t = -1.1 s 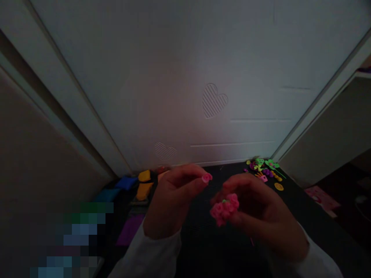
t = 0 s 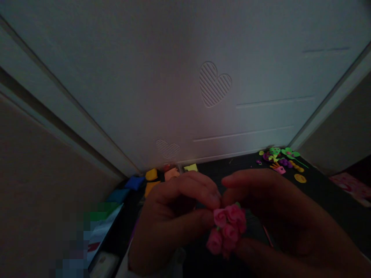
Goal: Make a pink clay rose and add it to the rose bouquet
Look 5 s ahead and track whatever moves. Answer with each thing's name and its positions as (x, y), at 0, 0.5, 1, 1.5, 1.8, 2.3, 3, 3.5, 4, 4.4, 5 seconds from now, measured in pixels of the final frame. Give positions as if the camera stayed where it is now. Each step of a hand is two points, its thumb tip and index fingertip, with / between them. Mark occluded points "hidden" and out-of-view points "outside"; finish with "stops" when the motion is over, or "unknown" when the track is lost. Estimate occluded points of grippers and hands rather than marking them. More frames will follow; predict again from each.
small pink clay rose: (220, 217) (216, 212) (197, 173) (204, 168) (199, 166) (196, 165) (210, 190) (219, 200) (218, 199) (219, 204) (218, 203)
pink clay rose bouquet with green leaves: (228, 232) (229, 229) (228, 190) (234, 181) (232, 181) (237, 184) (225, 218) (225, 221) (226, 221) (226, 218) (227, 217)
left hand: (215, 217)/(217, 211) (217, 212)/(214, 205) (200, 177)/(202, 175) (208, 173)/(205, 168) (208, 171)/(201, 167) (200, 169)/(199, 166) (212, 190)/(212, 187) (217, 202)/(222, 198) (215, 201)/(222, 198) (211, 205)/(217, 198) (211, 204)/(217, 198)
right hand: (231, 245)/(228, 189) (231, 240)/(227, 188) (232, 204)/(231, 163) (237, 193)/(253, 147) (237, 193)/(256, 146) (240, 196)/(249, 154) (230, 223)/(235, 165) (232, 225)/(236, 163) (234, 227)/(237, 157) (233, 225)/(233, 159) (235, 223)/(230, 159)

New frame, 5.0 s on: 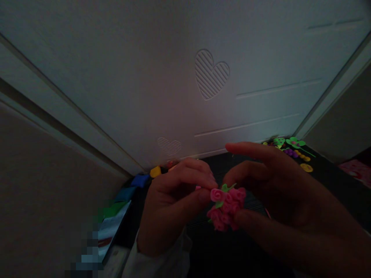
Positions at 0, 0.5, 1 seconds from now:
pink clay rose bouquet with green leaves: (227, 209) (227, 207) (228, 201)

